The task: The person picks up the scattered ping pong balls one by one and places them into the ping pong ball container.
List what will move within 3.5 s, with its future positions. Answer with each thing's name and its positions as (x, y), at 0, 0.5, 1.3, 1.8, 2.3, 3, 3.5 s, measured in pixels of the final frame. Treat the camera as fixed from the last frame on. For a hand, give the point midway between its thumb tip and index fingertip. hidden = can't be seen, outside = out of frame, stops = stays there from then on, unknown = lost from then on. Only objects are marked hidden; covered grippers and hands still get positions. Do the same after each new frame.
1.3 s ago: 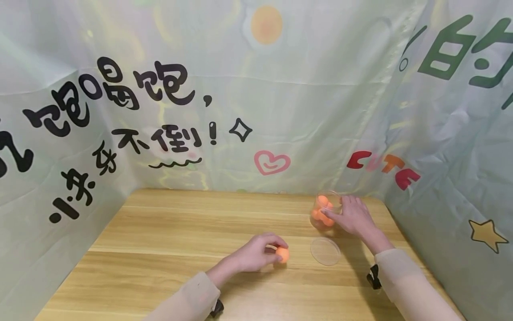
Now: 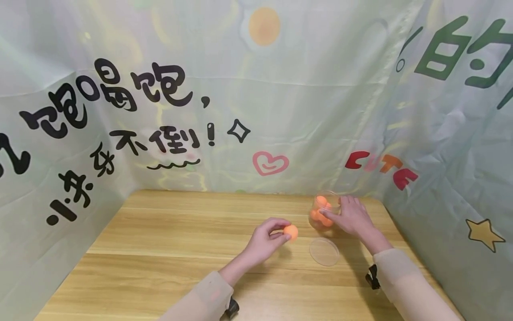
orange ping pong ball: (291, 233) (296, 226) (302, 216) (307, 209) (308, 204) (315, 198) (319, 195)
left hand: (296, 231) (301, 224) (307, 214) (312, 207) (313, 201) (321, 196) (326, 193)

